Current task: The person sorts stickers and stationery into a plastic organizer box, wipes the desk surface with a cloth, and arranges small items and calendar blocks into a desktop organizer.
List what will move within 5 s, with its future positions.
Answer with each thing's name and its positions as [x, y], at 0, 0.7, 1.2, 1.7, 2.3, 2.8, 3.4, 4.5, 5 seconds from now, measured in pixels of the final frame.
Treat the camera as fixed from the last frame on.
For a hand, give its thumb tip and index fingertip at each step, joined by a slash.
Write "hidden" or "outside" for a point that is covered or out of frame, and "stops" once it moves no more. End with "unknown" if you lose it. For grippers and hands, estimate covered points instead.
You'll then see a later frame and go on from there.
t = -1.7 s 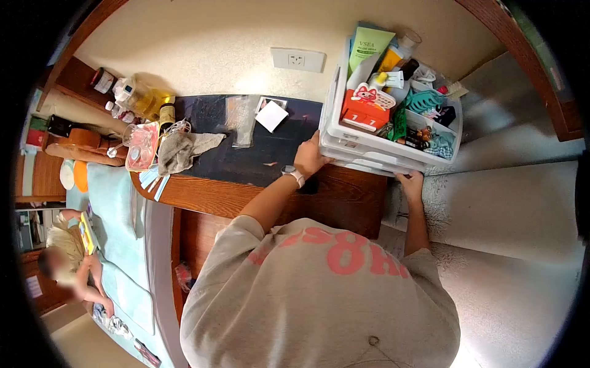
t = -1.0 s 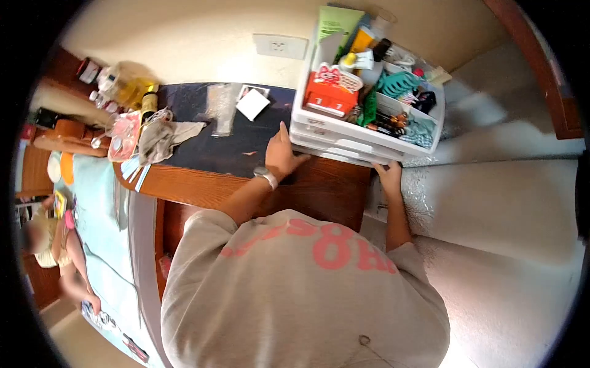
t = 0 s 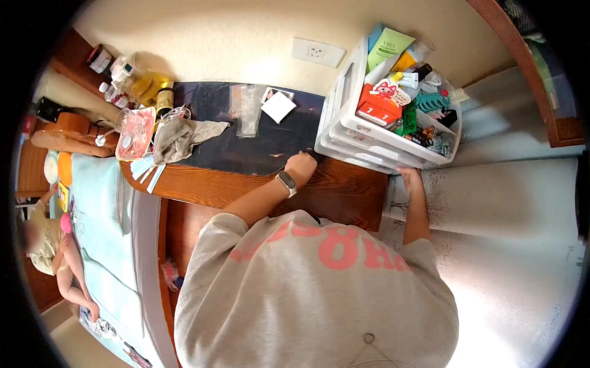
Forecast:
white plastic drawer organizer: [391, 113] [388, 148] [396, 158] [395, 155] [390, 159] stops
dark desk mat: [247, 133] [250, 137] [250, 137] [251, 134] [198, 115] [169, 116] [160, 123] [169, 109] [151, 125]
grey cleaning cloth: [182, 138] [182, 138] [182, 138] [182, 138] [182, 138] hidden hidden [168, 139] [180, 190]
left hand: [306, 165]/[305, 163] [324, 143]/[320, 124] [342, 130]/[345, 114] [327, 130]/[323, 115] [165, 94]/[166, 84] [124, 97]/[130, 79] [137, 169]/[127, 156] [152, 147]/[143, 130] [157, 197]/[149, 177]
right hand: [398, 168]/[401, 155] [369, 212]/[377, 203] [409, 219]/[402, 209] [413, 215]/[406, 204] [357, 230]/[352, 231] [264, 204]/[268, 201] [201, 158]/[212, 152] [191, 116]/[194, 118] [176, 170]/[168, 162]

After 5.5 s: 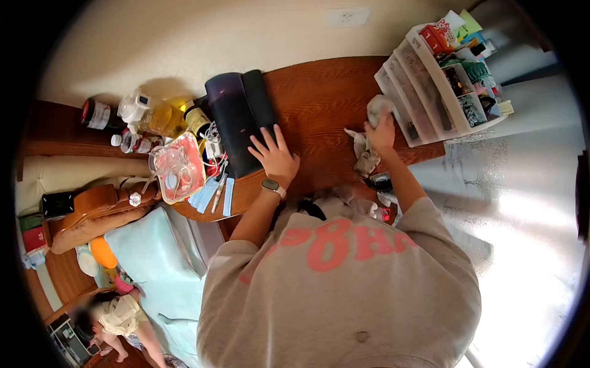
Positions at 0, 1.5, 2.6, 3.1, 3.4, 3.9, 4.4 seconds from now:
dark desk mat: [242, 120] [221, 108] [215, 120] [216, 118] [223, 121] [255, 124] [248, 120]
grey cleaning cloth: [372, 131] [296, 97] [292, 142] [254, 147] [317, 139] [369, 150] [415, 180]
left hand: [287, 153]/[273, 126] [224, 143]/[214, 118] [203, 140]/[195, 121] [207, 145]/[202, 124] [221, 146]/[220, 125] [263, 147]/[246, 127] [232, 117]/[223, 104]
right hand: [364, 123]/[386, 104] [266, 102]/[256, 94] [287, 139]/[289, 122] [239, 145]/[238, 130] [313, 133]/[313, 120] [364, 143]/[368, 132] [430, 176]/[433, 179]

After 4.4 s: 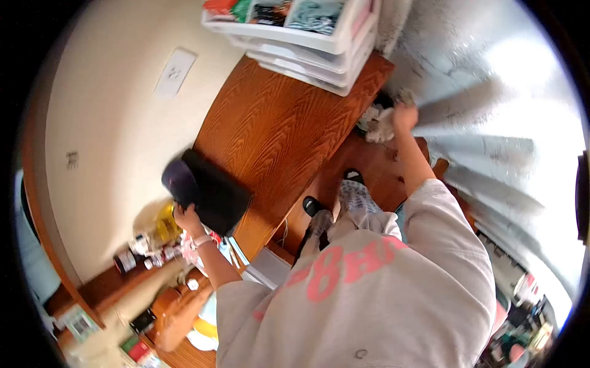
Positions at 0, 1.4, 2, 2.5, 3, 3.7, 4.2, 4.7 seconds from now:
dark desk mat: [208, 190] [237, 155] stops
grey cleaning cloth: [387, 118] [248, 115] [231, 132] stops
long clear sticker packets: hidden [186, 197] [207, 171] [230, 191] [240, 167] [228, 171] [219, 147] [221, 143]
small square sticker packet: hidden hidden [189, 189] [189, 189] [201, 176] [226, 164] [215, 142] [216, 142]
white square card: hidden [181, 195] [181, 195] [181, 195] [181, 195] [181, 195] [182, 195] [205, 166]
left hand: [192, 204]/[181, 199] [232, 200]/[208, 202] [213, 175]/[208, 174] [234, 185]/[226, 173] [201, 173]/[194, 185] [217, 164]/[215, 162] [190, 187]/[190, 190] [216, 175]/[211, 166]
right hand: [398, 102]/[406, 101] [269, 113]/[258, 93] [296, 188]/[292, 164] [235, 184]/[233, 166] [244, 161]/[242, 148] [236, 163]/[229, 151] [222, 142]/[219, 128] [260, 137]/[257, 130]

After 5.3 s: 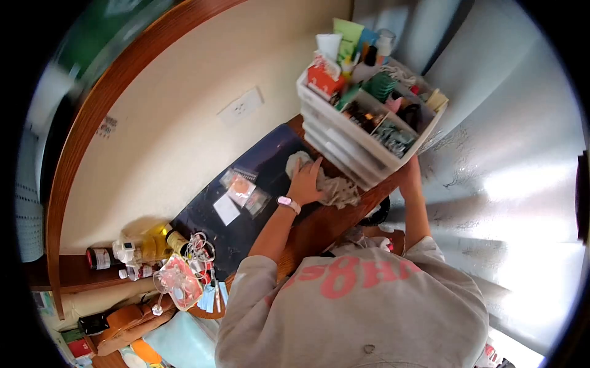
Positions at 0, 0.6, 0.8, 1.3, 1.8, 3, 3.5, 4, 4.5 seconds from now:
white plastic drawer organizer: [369, 118] [372, 107] [371, 105] [369, 116] [364, 106] [366, 103] [355, 111] [343, 121] [313, 113]
grey cleaning cloth: [323, 182] [283, 224] stops
left hand: [324, 191]/[320, 162] [286, 158]/[277, 149] [287, 75]/[298, 71] [279, 98]/[302, 92] [295, 108]/[305, 102] [316, 124]/[322, 121] unknown
right hand: [409, 151]/[403, 143] [405, 153]/[400, 143] [418, 138]/[408, 140] unknown

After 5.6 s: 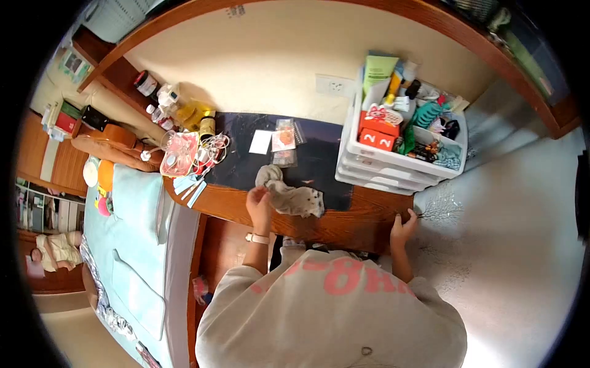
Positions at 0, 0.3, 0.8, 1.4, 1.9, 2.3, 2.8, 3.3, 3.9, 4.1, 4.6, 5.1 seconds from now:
jar with yellow label: [207, 126] [207, 126] [205, 119] [219, 142] [243, 161] [258, 170] [286, 156] [290, 168] [294, 183] [295, 200] [247, 246] [203, 208]
left hand: [267, 192]/[265, 187] [222, 150]/[209, 149] [215, 124]/[206, 114] [200, 146]/[225, 103] [232, 132]/[244, 123] [237, 153]/[243, 137] [89, 186]/[106, 163] unknown
right hand: [399, 214]/[409, 209] [367, 217]/[378, 209] [245, 174]/[254, 160] [213, 163]/[236, 139] [243, 168]/[257, 152] [244, 176]/[265, 157] [269, 167]/[292, 141] [279, 179]/[296, 154] [284, 192]/[297, 170] [283, 211]/[300, 189] [240, 247]/[252, 238] [191, 213]/[206, 198]

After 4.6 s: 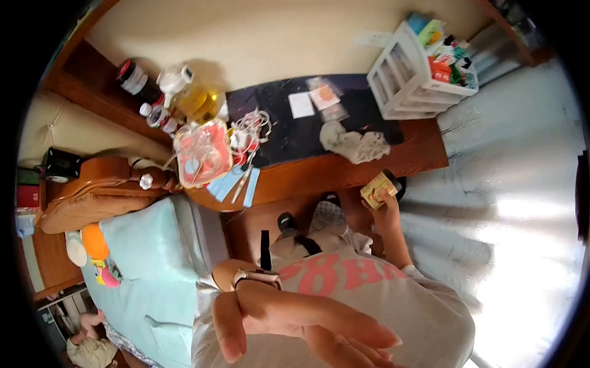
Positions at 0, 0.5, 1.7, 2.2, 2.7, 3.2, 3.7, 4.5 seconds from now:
jar with yellow label: [380, 190] [355, 160] [397, 217] hidden hidden hidden hidden hidden
white charging cable bundle: [251, 129] [251, 129] [251, 129] [251, 129] [251, 129] [251, 129] [263, 120] [261, 123]
small red, blue and yellow pack: [242, 147] [242, 147] [242, 147] [242, 147] [242, 147] [242, 147] [257, 146] [281, 145]
green padded chair: hidden hidden [354, 296] [354, 296] [354, 296] [338, 302] [342, 304] [335, 298]
left hand: [239, 355]/[388, 327] [221, 267]/[283, 211] [333, 185]/[322, 197] [343, 192]/[334, 201] [249, 141]/[243, 117] [244, 100]/[244, 88] [259, 137]/[251, 135] [259, 119]/[256, 127]
right hand: [384, 189]/[378, 180] [361, 166]/[344, 152] [407, 209]/[395, 213] [348, 284]/[356, 284] [307, 303]/[317, 304] [304, 320]/[311, 322] [291, 316]/[299, 320] [281, 314]/[288, 315]

